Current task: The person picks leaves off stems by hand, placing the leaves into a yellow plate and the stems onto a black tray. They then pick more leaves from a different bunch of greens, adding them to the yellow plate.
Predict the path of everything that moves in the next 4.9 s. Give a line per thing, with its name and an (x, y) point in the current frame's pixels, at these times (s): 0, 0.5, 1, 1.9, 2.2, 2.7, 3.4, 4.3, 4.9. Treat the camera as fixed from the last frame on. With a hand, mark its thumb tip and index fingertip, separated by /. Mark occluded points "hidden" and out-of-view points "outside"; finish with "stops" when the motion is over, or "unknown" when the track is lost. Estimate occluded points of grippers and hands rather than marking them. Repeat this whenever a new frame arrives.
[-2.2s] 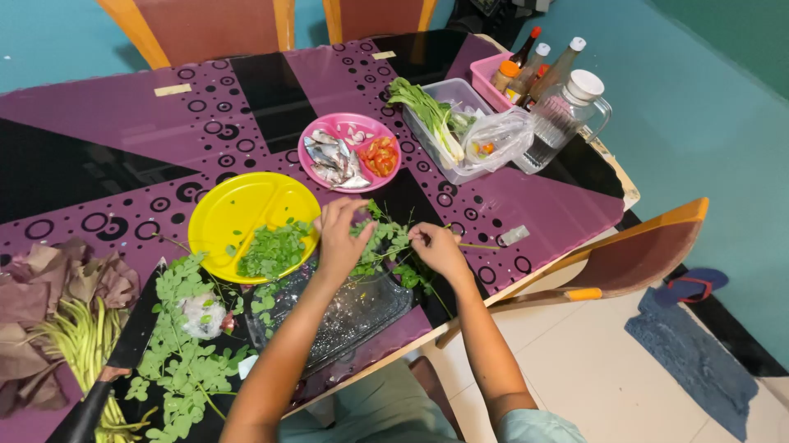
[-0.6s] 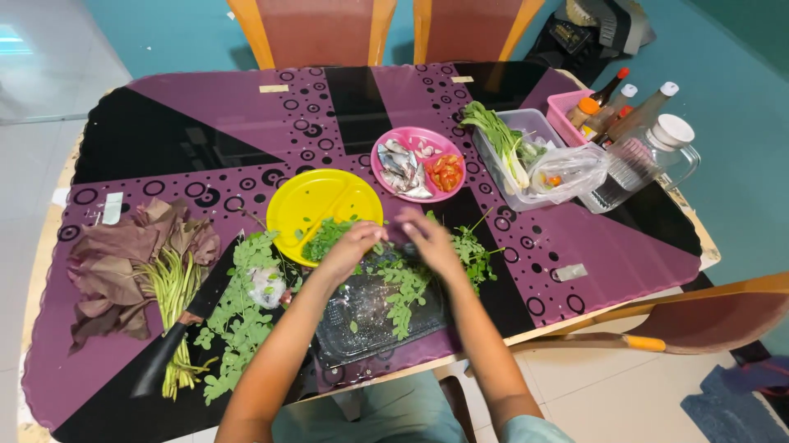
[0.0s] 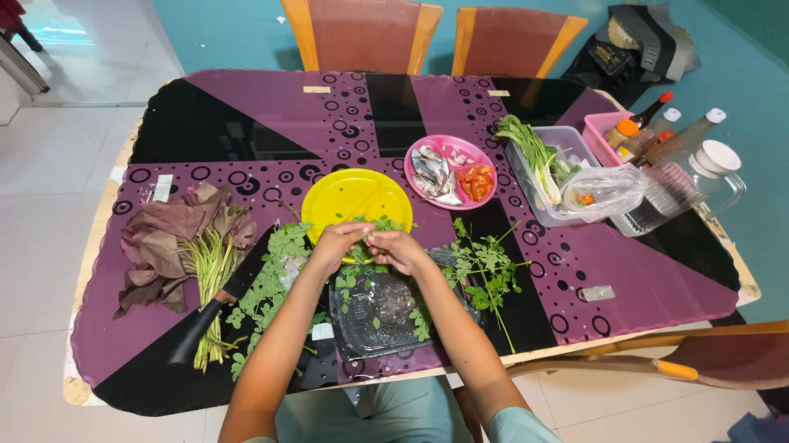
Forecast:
left hand: (365, 229)/(371, 226) (365, 232)/(366, 227) (354, 227)/(357, 221) (359, 220)/(353, 224) (358, 216)/(349, 217) (384, 225)/(376, 224) (459, 250)/(454, 214) (437, 268)/(434, 268) (381, 222)/(388, 218)
right hand: (370, 235)/(367, 241) (370, 235)/(369, 234) (384, 231)/(383, 229) (371, 229)/(377, 229) (372, 234)/(370, 229) (411, 253)/(416, 231) (477, 252)/(484, 254) (469, 272)/(469, 270) (393, 229)/(383, 224)

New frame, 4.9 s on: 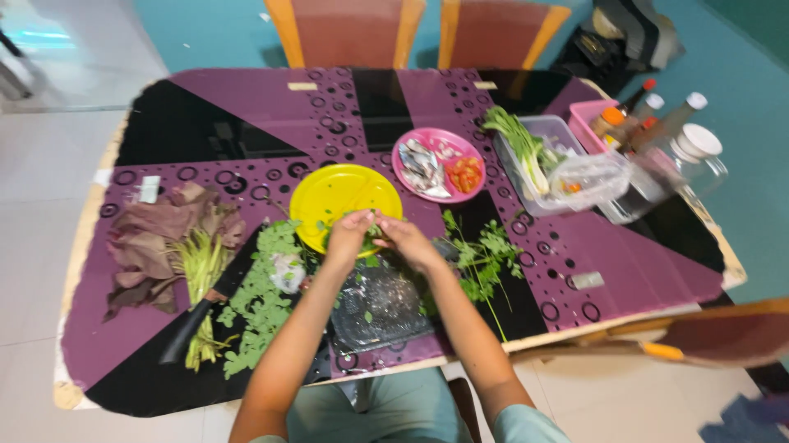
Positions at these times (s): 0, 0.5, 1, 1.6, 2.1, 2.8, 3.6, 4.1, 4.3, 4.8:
left hand: (372, 215)/(379, 211) (355, 216)/(357, 212) (362, 235)/(360, 229) (360, 220)/(352, 219) (359, 207)/(348, 213) (339, 238)/(329, 241) (449, 274)/(443, 262) (460, 280)/(451, 278) (461, 276)/(461, 260) (354, 256)/(345, 230)
right hand: (384, 222)/(374, 216) (360, 225)/(353, 229) (366, 237)/(369, 244) (374, 230)/(373, 240) (361, 210)/(366, 226) (362, 231)/(348, 215) (363, 225)/(368, 216) (376, 222)/(370, 218) (416, 222)/(421, 213) (481, 263)/(474, 235)

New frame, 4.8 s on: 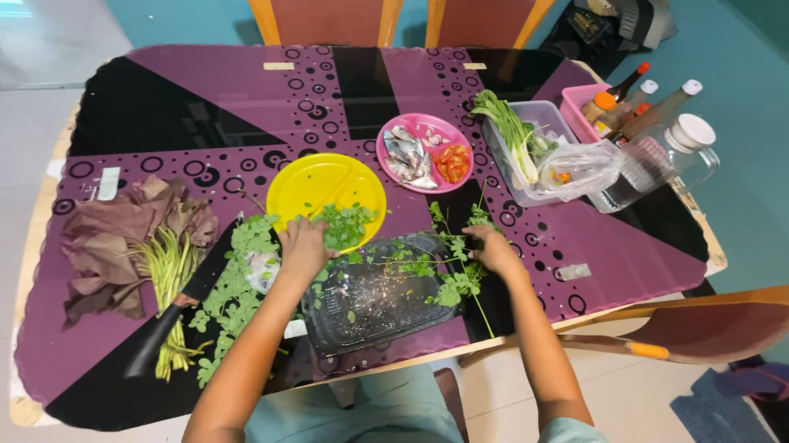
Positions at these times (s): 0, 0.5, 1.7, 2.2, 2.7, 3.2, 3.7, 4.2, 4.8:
leafy moringa branch: (237, 281) (237, 281) (237, 281) (246, 273) (226, 227) (300, 254) (358, 233) (351, 228) (363, 238)
left hand: (337, 253)/(327, 226) (339, 231)/(332, 211) (223, 293)/(220, 293) (243, 293)/(243, 293) (220, 249)/(234, 240) (291, 245)/(262, 219) (331, 236)/(328, 230) (359, 243)/(358, 234) (355, 237)/(356, 232)
right hand: (470, 258)/(463, 229) (434, 267)/(436, 248) (356, 256)/(354, 252) (289, 287)/(288, 282) (268, 271)/(261, 267) (295, 263)/(298, 238) (375, 228)/(375, 223) (372, 237)/(372, 228) (372, 230)/(375, 216)

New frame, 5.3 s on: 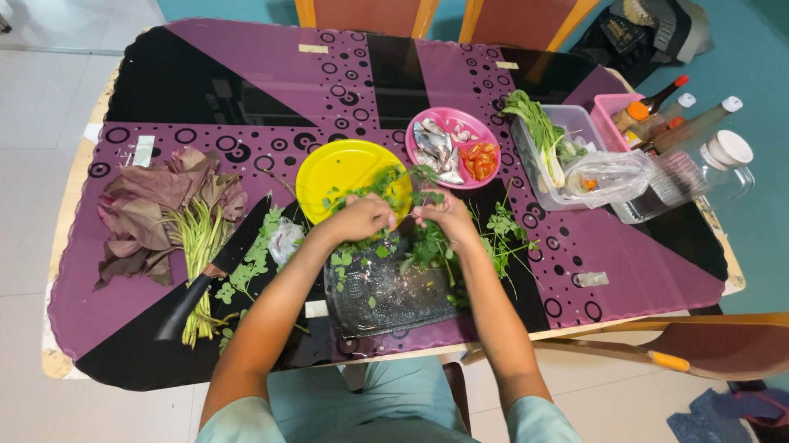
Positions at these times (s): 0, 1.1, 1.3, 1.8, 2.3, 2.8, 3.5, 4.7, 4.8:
leafy moringa branch: (419, 231) (447, 239) stops
left hand: (389, 223)/(390, 232) (383, 200)/(388, 199) (379, 201)/(383, 196) (376, 207)/(368, 196) (353, 247)/(346, 246) (379, 226)/(380, 201) (373, 215)/(372, 210) (371, 209)/(370, 196) (369, 201)/(371, 193)
right hand: (418, 212)/(422, 192) (393, 205)/(377, 204) (387, 203)/(375, 207) (382, 211)/(376, 219) (392, 201)/(376, 205) (387, 213)/(378, 219) (379, 219)/(373, 228) (394, 214)/(394, 226) (392, 212)/(393, 226)

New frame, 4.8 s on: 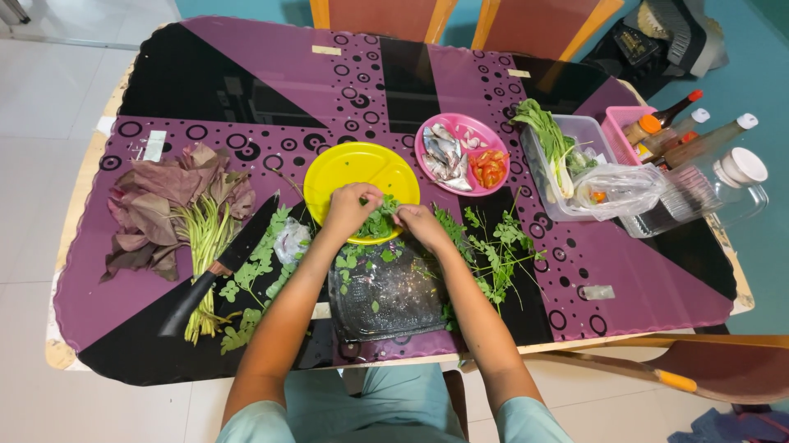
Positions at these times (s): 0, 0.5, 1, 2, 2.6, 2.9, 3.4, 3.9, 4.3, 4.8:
thin forked moringa sprig: hidden hidden hidden (519, 227) (523, 226) (527, 205) (545, 191) (475, 233) (404, 200) (411, 225)
left hand: (375, 200)/(377, 192) (383, 197)/(376, 200) (363, 174)/(355, 178) (423, 196)/(416, 198) (476, 240)/(472, 220) (468, 221)/(466, 216) (457, 227)/(459, 221) (448, 230)/(460, 212) (398, 216)/(399, 209) (392, 240)/(385, 225)
right hand: (397, 212)/(397, 225) (390, 200)/(388, 213) (383, 209)/(379, 193) (471, 230)/(490, 207) (529, 236)/(528, 231) (545, 230)/(542, 219) (557, 228)/(557, 213) (483, 251)/(468, 243) (465, 227)/(460, 221) (428, 217)/(422, 213)

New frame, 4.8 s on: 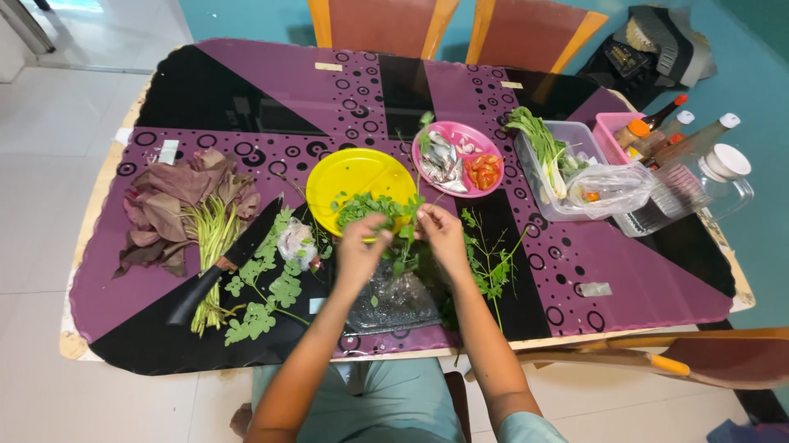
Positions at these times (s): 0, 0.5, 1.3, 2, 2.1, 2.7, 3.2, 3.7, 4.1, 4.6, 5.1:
thin forked moringa sprig: (404, 219) (384, 223) (387, 237) (417, 250) (426, 249) (454, 227) (433, 191) stops
left hand: (387, 235)/(380, 220) (394, 237)/(377, 214) (396, 260)/(399, 250) (381, 237)/(383, 235) (373, 227)/(374, 227) (365, 198)/(369, 196) (365, 201)/(366, 197) (368, 199)/(367, 193) (372, 205)/(375, 203) (375, 208)/(377, 205) (382, 211)/(384, 204)
right hand: (420, 213)/(415, 210) (409, 235)/(402, 222) (399, 255)/(394, 229) (412, 249)/(407, 221) (421, 245)/(417, 217) (460, 244)/(455, 228) (445, 224)/(477, 203) (381, 212)/(380, 211) (386, 212)/(382, 213) (383, 217)/(383, 204) (384, 216)/(383, 204)

